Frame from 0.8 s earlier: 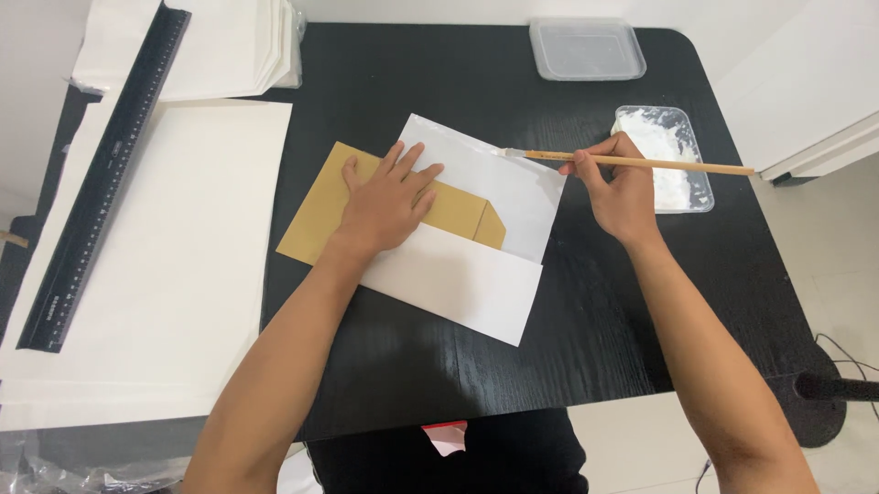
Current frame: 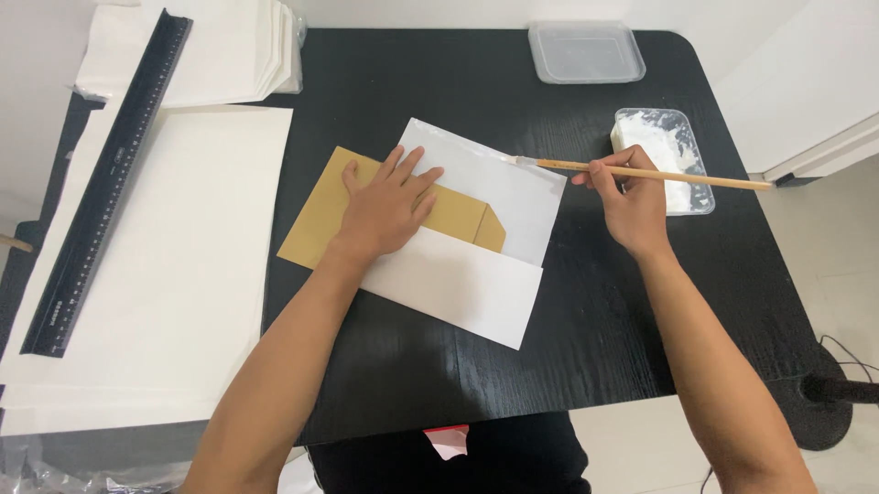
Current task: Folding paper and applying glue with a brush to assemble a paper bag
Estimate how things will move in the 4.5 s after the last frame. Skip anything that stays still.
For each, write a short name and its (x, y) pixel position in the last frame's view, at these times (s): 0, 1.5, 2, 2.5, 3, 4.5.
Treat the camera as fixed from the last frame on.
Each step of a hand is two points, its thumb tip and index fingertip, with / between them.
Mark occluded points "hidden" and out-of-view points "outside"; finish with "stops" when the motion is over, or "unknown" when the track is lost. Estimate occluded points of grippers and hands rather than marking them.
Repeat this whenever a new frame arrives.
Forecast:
long wooden glue brush: (644, 173) (673, 176) (615, 114) (615, 122) (643, 120) (665, 123)
right hand: (589, 161)/(592, 165) (615, 167)/(617, 161) (560, 129)/(557, 122) (561, 138)/(559, 135) (583, 145)/(581, 142) (603, 150)/(599, 147)

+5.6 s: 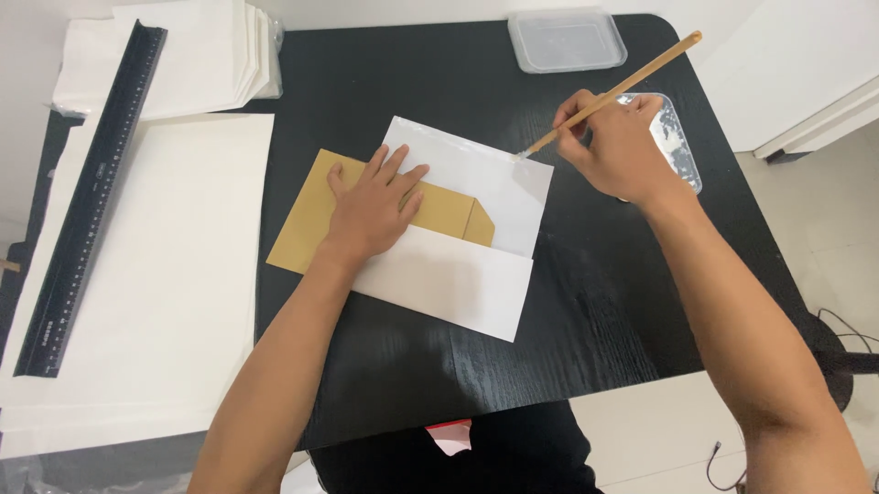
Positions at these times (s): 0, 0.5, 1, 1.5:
long wooden glue brush: (608, 96) (666, 98) (675, 108) (642, 109)
right hand: (564, 132)/(556, 132) (603, 128)/(598, 133) (614, 142)/(606, 137) (582, 137)/(578, 134)

